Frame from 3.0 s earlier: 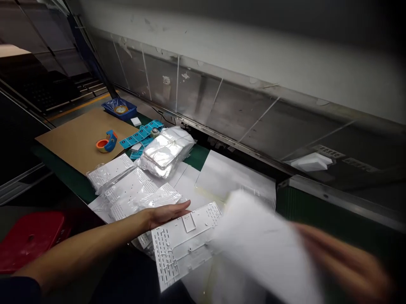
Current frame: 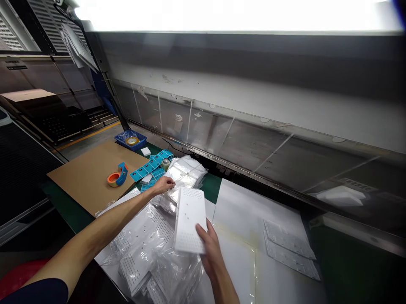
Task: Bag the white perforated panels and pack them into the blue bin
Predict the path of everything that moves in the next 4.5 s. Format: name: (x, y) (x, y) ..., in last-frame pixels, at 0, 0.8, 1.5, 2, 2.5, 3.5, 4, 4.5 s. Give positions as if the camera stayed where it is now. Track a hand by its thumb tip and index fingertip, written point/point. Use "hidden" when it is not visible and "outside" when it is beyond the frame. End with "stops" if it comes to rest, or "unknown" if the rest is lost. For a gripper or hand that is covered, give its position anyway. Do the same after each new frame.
white perforated panel: (190, 220) (181, 197) (241, 274) outside outside outside outside outside
clear plastic bag: (184, 179) (180, 180) (229, 281) (225, 303) outside outside outside outside
left hand: (176, 185)/(175, 185) (175, 183)/(174, 188) (210, 287)/(206, 276) (208, 244)/(214, 246) (213, 253)/(219, 254) (207, 292)/(216, 291) outside outside
right hand: (199, 225)/(202, 216) (189, 199)/(195, 192) outside/(248, 296) outside outside outside unknown

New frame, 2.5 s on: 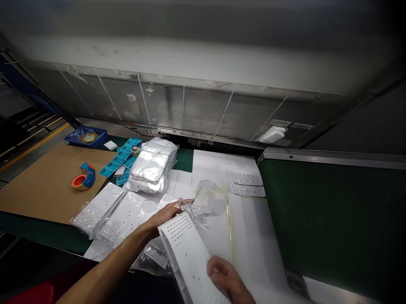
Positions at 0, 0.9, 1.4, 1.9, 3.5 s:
white perforated panel: (190, 260) (191, 260) (214, 287) (198, 269) (165, 244)
clear plastic bag: (197, 232) (193, 249) (212, 286) (196, 269) (165, 248)
left hand: (184, 201)/(192, 201) (184, 228)/(193, 226) (189, 280)/(198, 266) outside/(199, 290) (151, 253)/(154, 252)
right hand: (216, 277)/(215, 279) (213, 250)/(211, 251) unknown

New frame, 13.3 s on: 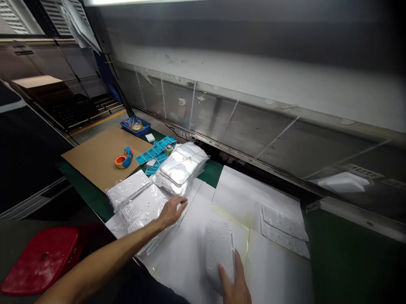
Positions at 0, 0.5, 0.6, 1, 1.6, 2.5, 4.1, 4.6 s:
white perforated panel: (219, 253) hidden hidden hidden (182, 192) (186, 192) (189, 188) (241, 262)
clear plastic bag: hidden (184, 163) (184, 162) (185, 163) (183, 160) (184, 161) (182, 186) (234, 259)
left hand: (187, 204)/(189, 201) (179, 175)/(179, 173) (179, 173)/(178, 172) (180, 172)/(180, 175) (176, 169)/(175, 169) (178, 170)/(177, 169) (149, 190)/(151, 200) (209, 234)/(210, 248)

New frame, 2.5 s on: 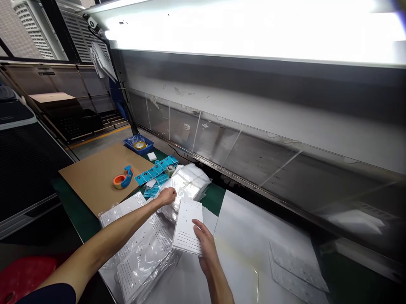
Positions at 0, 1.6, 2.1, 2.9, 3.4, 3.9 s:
white perforated panel: (188, 225) (191, 219) outside outside outside outside
clear plastic bag: (185, 186) (185, 219) outside outside outside outside
left hand: (179, 196)/(178, 194) (150, 228)/(152, 239) (217, 289)/outside outside outside (213, 271)/(213, 265)
right hand: (195, 224)/(192, 219) (198, 218)/(197, 214) outside outside outside outside

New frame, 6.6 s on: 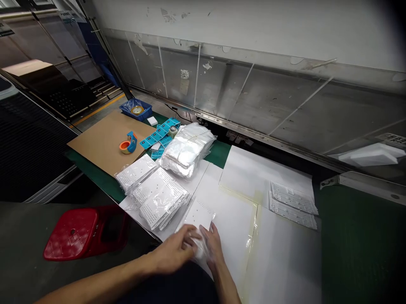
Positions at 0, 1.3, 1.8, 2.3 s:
white perforated panel: hidden outside (253, 222) (220, 245)
right hand: (202, 228)/(206, 220) outside outside unknown

